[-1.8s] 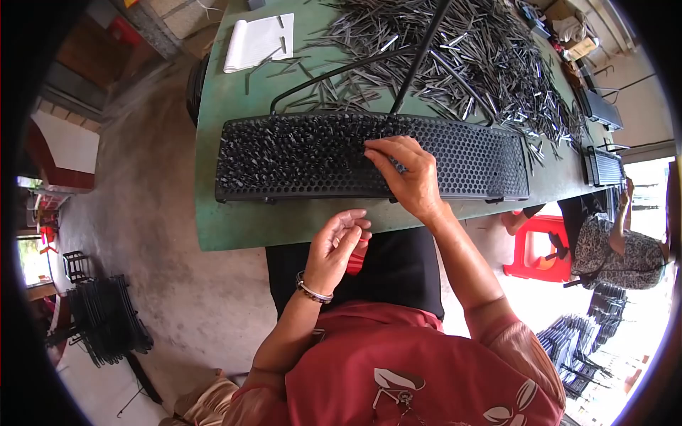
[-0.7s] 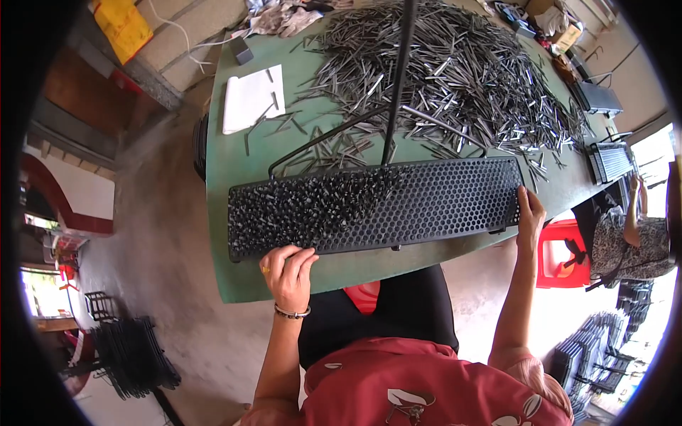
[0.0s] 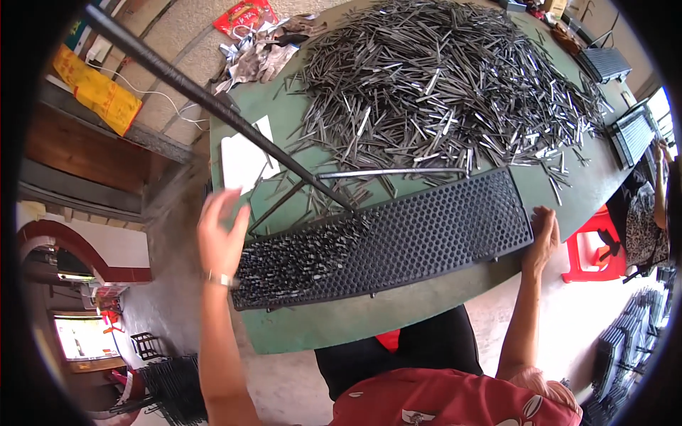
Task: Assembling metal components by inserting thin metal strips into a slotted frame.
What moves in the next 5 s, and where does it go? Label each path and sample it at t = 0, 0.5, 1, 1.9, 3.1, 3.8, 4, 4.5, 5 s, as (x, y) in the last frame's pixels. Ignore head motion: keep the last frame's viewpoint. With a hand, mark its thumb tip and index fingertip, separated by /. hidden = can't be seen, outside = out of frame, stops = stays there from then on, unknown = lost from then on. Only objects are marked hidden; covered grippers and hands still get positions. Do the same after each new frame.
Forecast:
left hand: (245, 211)/(237, 191) (332, 102)/(344, 59) (344, 116)/(346, 81) (316, 89)/(286, 103) (313, 91)/(318, 96) (340, 125)/(329, 123) (348, 117)/(323, 123) (371, 130)/(334, 122) (356, 137)/(332, 121)
right hand: (554, 213)/(542, 207) (548, 224)/(537, 220) (544, 222)/(534, 220) stops

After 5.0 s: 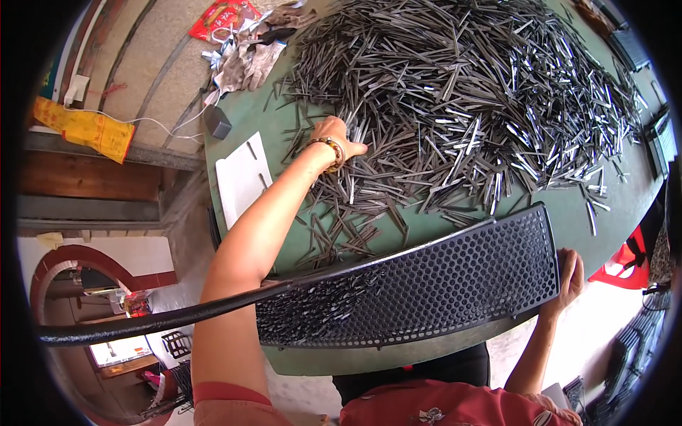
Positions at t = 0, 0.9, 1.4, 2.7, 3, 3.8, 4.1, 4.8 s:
bundle of thin metal strips: (346, 130) (300, 126) (299, 124) (262, 124) (220, 274) (363, 398) (370, 389) (356, 383)
left hand: (362, 150)/(334, 130) (292, 103)/(291, 105) (292, 93)/(297, 103) (264, 93)/(268, 98) (213, 249)/(227, 246) (378, 400)/(380, 402) (382, 391)/(385, 394) (355, 405)/(345, 397)
right hand: (575, 254)/(564, 250) (575, 256)/(565, 251) (576, 256)/(565, 253) (573, 252)/(565, 246) (603, 271)/(599, 256) (345, 378)/(337, 369) (364, 374)/(356, 361) (383, 365)/(358, 363)

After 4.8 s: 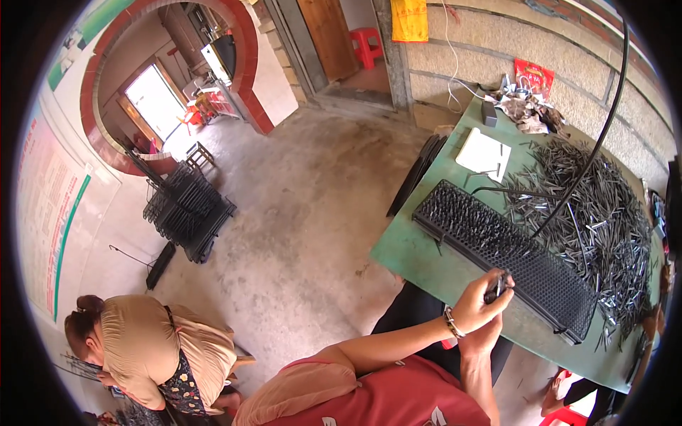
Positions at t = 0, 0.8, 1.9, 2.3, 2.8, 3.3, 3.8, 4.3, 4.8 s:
bundle of thin metal strips: (496, 291) (492, 301) (500, 304) (499, 302) (472, 303) (479, 308) (476, 301) (471, 312) (472, 318)
left hand: (510, 292)/(508, 283) (511, 309)/(507, 276) (495, 321)/(520, 270) (506, 313)/(513, 273) (482, 292)/(486, 280) (488, 316)/(497, 297) (487, 308)/(493, 301) (483, 317)/(488, 315) (484, 319)/(487, 322)
right hand: (504, 300)/(494, 286) (504, 295)/(495, 287) (499, 295)/(498, 289) (498, 299)/(493, 289) (504, 304)/(488, 299) (499, 293)/(490, 297) (532, 274)/(524, 273) (531, 253)/(531, 246) (528, 255)/(529, 245)

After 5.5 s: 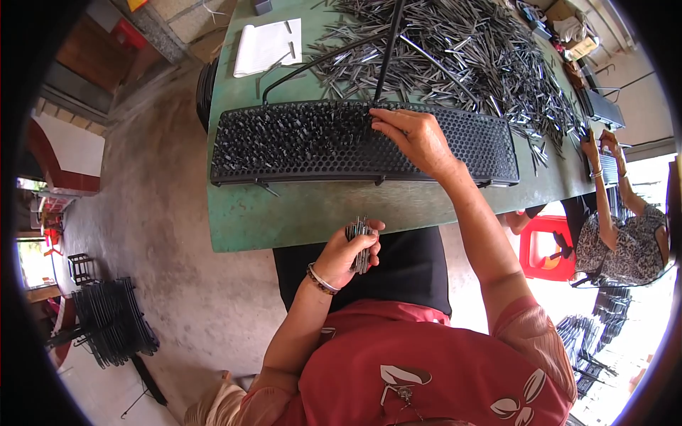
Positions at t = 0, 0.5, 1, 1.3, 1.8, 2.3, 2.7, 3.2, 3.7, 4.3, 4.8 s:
bundle of thin metal strips: (358, 244) (362, 243) (364, 241) (362, 239) (355, 229) (361, 224) (363, 222) (362, 224) (360, 218) (357, 213) (365, 225)
left hand: (374, 235)/(381, 231) (378, 233)/(385, 229) (377, 235)/(385, 224) (374, 233)/(381, 220) (370, 224)/(372, 206) (379, 218)/(371, 196) (373, 215)/(373, 196) (375, 218)/(377, 205) (375, 214)/(373, 200) (373, 206)/(367, 190) (380, 217)/(378, 203)
right hand: (380, 128)/(375, 111) (386, 119)/(384, 104) (388, 125)/(387, 112) (385, 130)/(383, 116) (389, 136)/(390, 124) (374, 208)/(371, 209) (409, 154)/(405, 151) (390, 113)/(387, 103) (390, 120)/(389, 109) (390, 177)/(385, 177) (401, 111)/(399, 104)

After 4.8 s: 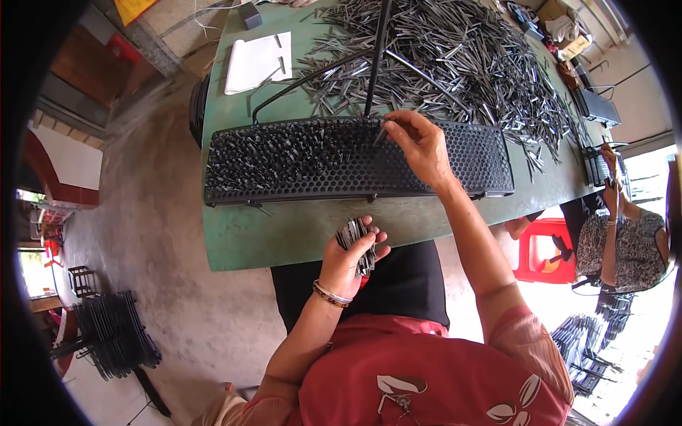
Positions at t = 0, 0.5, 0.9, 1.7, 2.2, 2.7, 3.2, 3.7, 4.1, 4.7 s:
bundle of thin metal strips: (357, 244) (359, 244) (355, 245) (341, 239) (344, 240) (343, 243) (348, 244) (348, 239) (351, 245) (349, 245)
left hand: (372, 235)/(370, 221) (373, 236)/(372, 222) (369, 238)/(368, 224) (358, 235)/(349, 209) (362, 238)/(362, 219) (358, 234)/(359, 224) (360, 237)/(365, 226) (359, 235)/(363, 218) (362, 237)/(371, 223) (356, 231)/(364, 221)
right hand: (390, 127)/(388, 119) (389, 134)/(389, 123) (382, 146)/(377, 133) (365, 214)/(365, 212) (365, 214)/(363, 211) (374, 140)/(374, 133) (364, 150)/(361, 139) (367, 179)/(366, 171) (361, 209)/(357, 210) (367, 144)/(366, 135)

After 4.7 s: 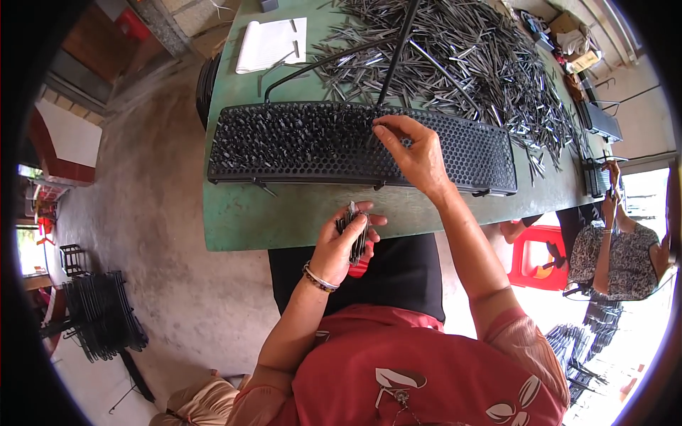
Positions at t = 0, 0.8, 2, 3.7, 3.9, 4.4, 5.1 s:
right hand: (381, 131)/(380, 122) (380, 136)/(378, 126) (380, 138)/(381, 126) (365, 208)/(365, 202) (366, 207)/(363, 203) (378, 131)/(380, 127) (373, 136)/(373, 127)

